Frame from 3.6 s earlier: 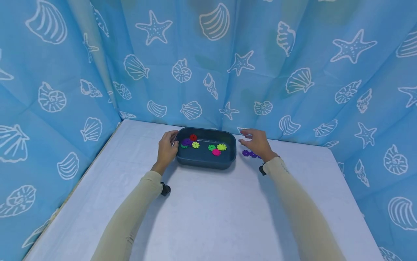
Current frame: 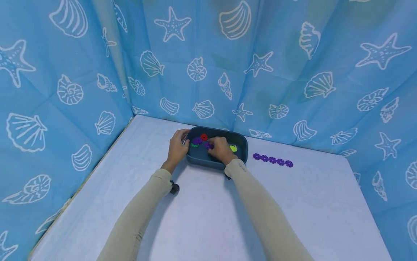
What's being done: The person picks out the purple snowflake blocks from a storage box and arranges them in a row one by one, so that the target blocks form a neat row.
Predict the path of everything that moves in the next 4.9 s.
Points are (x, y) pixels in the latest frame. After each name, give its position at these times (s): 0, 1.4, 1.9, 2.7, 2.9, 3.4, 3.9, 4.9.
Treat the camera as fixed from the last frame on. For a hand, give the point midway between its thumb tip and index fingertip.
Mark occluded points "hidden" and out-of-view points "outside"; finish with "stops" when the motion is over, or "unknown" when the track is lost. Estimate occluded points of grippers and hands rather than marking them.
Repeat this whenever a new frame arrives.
purple snowflake block: (210, 146) (268, 139) (295, 156) (298, 165) stops
right hand: (211, 145) (267, 137) (293, 154) (296, 163) (295, 163) (287, 149) (240, 137) (209, 148)

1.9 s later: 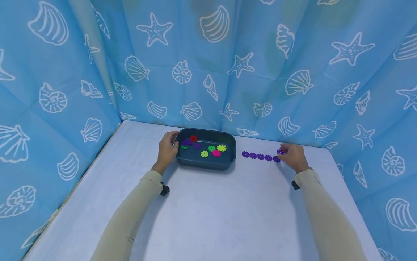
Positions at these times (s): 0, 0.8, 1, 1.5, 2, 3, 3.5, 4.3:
purple snowflake block: (281, 152) (284, 160) stops
right hand: (279, 150) (283, 158) (282, 158) (273, 146) (227, 136) (199, 149) (199, 150) (200, 146)

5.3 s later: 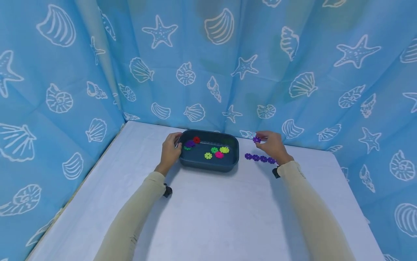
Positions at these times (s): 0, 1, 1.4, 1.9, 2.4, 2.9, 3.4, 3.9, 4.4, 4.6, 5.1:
purple snowflake block: (257, 139) (297, 164) stops
right hand: (257, 138) (296, 163) (295, 162) (270, 142) (220, 139) (207, 149) (196, 141) (192, 136) (194, 141) (194, 145) (195, 148)

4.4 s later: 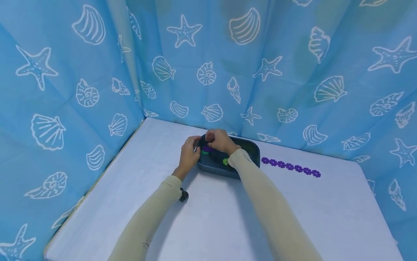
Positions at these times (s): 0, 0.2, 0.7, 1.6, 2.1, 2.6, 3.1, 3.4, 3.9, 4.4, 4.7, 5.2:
purple snowflake block: (208, 148) (206, 148) (207, 149) (211, 146) (252, 135) (306, 154) (324, 171) (325, 173) stops
right hand: (210, 141) (210, 146) (211, 149) (213, 145) (250, 136) (300, 153) (318, 170) (319, 173) (320, 174) (321, 174) (319, 169) (257, 137)

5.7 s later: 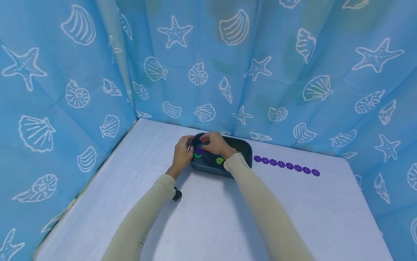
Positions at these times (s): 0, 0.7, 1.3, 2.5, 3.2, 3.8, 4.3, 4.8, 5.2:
purple snowflake block: (199, 152) (199, 151) (199, 149) (308, 154) (327, 175) stops
right hand: (205, 143) (202, 149) (203, 148) (304, 153) (324, 174) (322, 171) (275, 137) (216, 130) (206, 138)

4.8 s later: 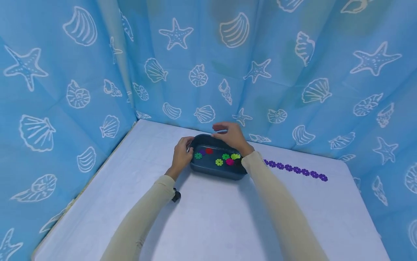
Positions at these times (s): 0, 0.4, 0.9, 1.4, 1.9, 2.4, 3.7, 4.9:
purple snowflake block: (203, 152) (203, 152) (203, 152) (202, 151) (201, 151) (200, 150) (261, 134) (337, 173)
right hand: (215, 131) (206, 139) (204, 149) (204, 150) (202, 150) (202, 149) (261, 133) (331, 172)

